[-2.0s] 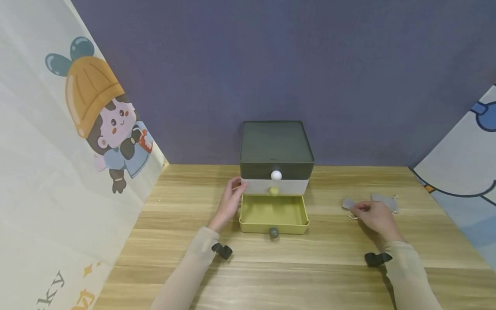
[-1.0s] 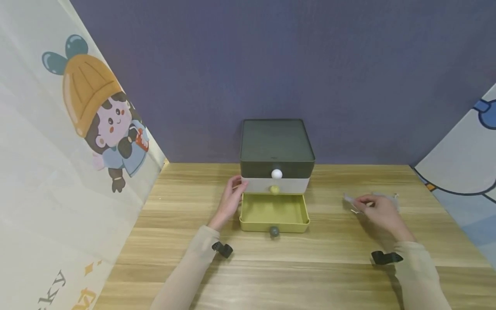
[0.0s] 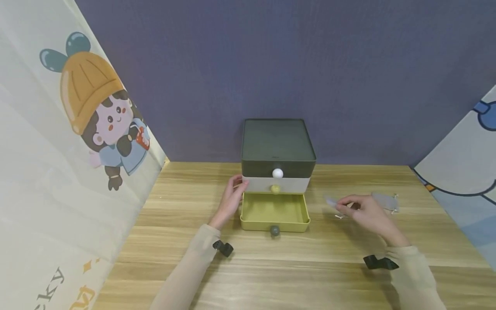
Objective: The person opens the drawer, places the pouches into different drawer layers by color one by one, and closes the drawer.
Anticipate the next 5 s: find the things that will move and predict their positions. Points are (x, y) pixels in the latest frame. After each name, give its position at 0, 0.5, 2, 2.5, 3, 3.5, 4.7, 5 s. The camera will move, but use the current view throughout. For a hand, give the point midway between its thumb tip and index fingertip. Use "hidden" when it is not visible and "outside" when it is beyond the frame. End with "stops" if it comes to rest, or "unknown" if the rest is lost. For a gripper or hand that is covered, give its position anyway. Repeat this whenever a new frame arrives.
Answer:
gray drawstring pouch: (333, 203) (325, 206) (292, 211) (284, 210) (276, 211) (275, 208) (269, 214) (269, 214)
right hand: (340, 208) (331, 210) (300, 217) (292, 218) (283, 217) (282, 214) (283, 208) (289, 207)

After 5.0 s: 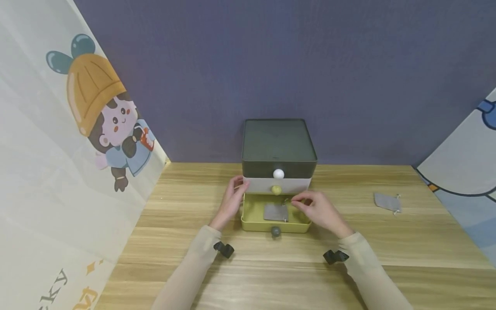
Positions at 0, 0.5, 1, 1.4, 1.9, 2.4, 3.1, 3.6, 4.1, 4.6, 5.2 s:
right hand: (296, 205) (305, 203) (311, 205) (317, 206) (323, 207) (334, 206) (352, 205) (375, 202) (396, 201) (401, 204) (398, 208)

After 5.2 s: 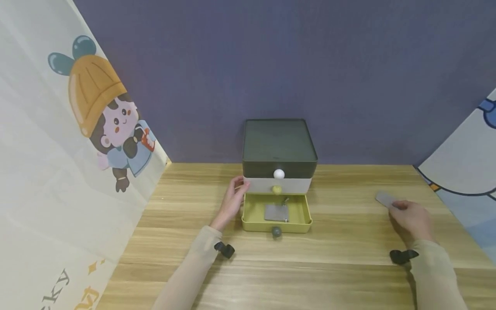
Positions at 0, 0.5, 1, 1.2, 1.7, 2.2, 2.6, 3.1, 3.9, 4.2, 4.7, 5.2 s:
gray drawstring pouch: (387, 201) (387, 201) (385, 202) (383, 202) (377, 198) (369, 201) (363, 201) (359, 203) (348, 201) (342, 201) (334, 203) (328, 203)
right hand: (399, 208) (397, 211) (395, 212) (394, 212) (392, 204) (382, 199) (376, 200) (372, 200) (359, 199) (354, 199) (347, 200) (338, 201)

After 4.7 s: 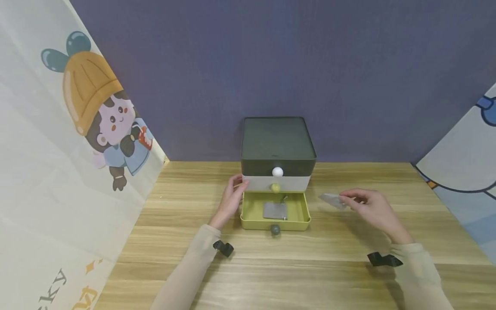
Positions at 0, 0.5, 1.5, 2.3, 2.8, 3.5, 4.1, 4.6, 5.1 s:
gray drawstring pouch: (332, 201) (327, 201) (306, 204) (298, 205) (288, 205) (278, 203) (274, 204) stops
right hand: (346, 198) (337, 199) (318, 203) (308, 206) (298, 206) (288, 204) stops

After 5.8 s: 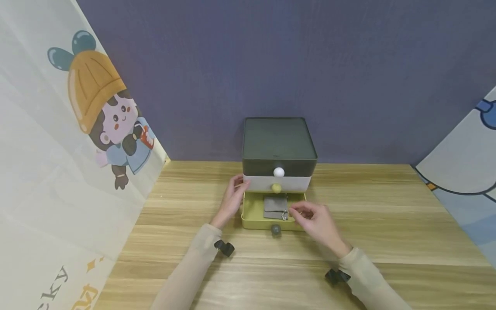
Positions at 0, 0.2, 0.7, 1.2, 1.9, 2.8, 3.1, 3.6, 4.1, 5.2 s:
gray drawstring pouch: (275, 214) (275, 214) (275, 214) (275, 214) (275, 214) (274, 213) (275, 211) (275, 209) (275, 208) (275, 204)
right hand: (293, 213) (291, 217) (287, 228) (282, 231) (277, 234) (277, 231) (278, 229) (278, 226) (278, 226) (278, 220)

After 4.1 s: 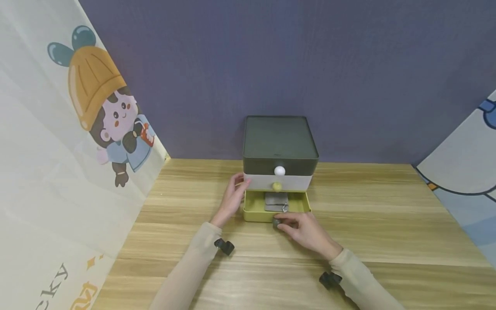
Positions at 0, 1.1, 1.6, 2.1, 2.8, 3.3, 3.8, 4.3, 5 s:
gray drawstring pouch: (276, 208) (276, 203) (276, 201) (275, 197) hidden hidden hidden hidden hidden
yellow-green drawer with dark knob: (277, 205) (277, 203) (277, 202) (277, 200) (277, 199) stops
right hand: (279, 225) (279, 219) (279, 216) (278, 212) (277, 210) (277, 208) (277, 205) stops

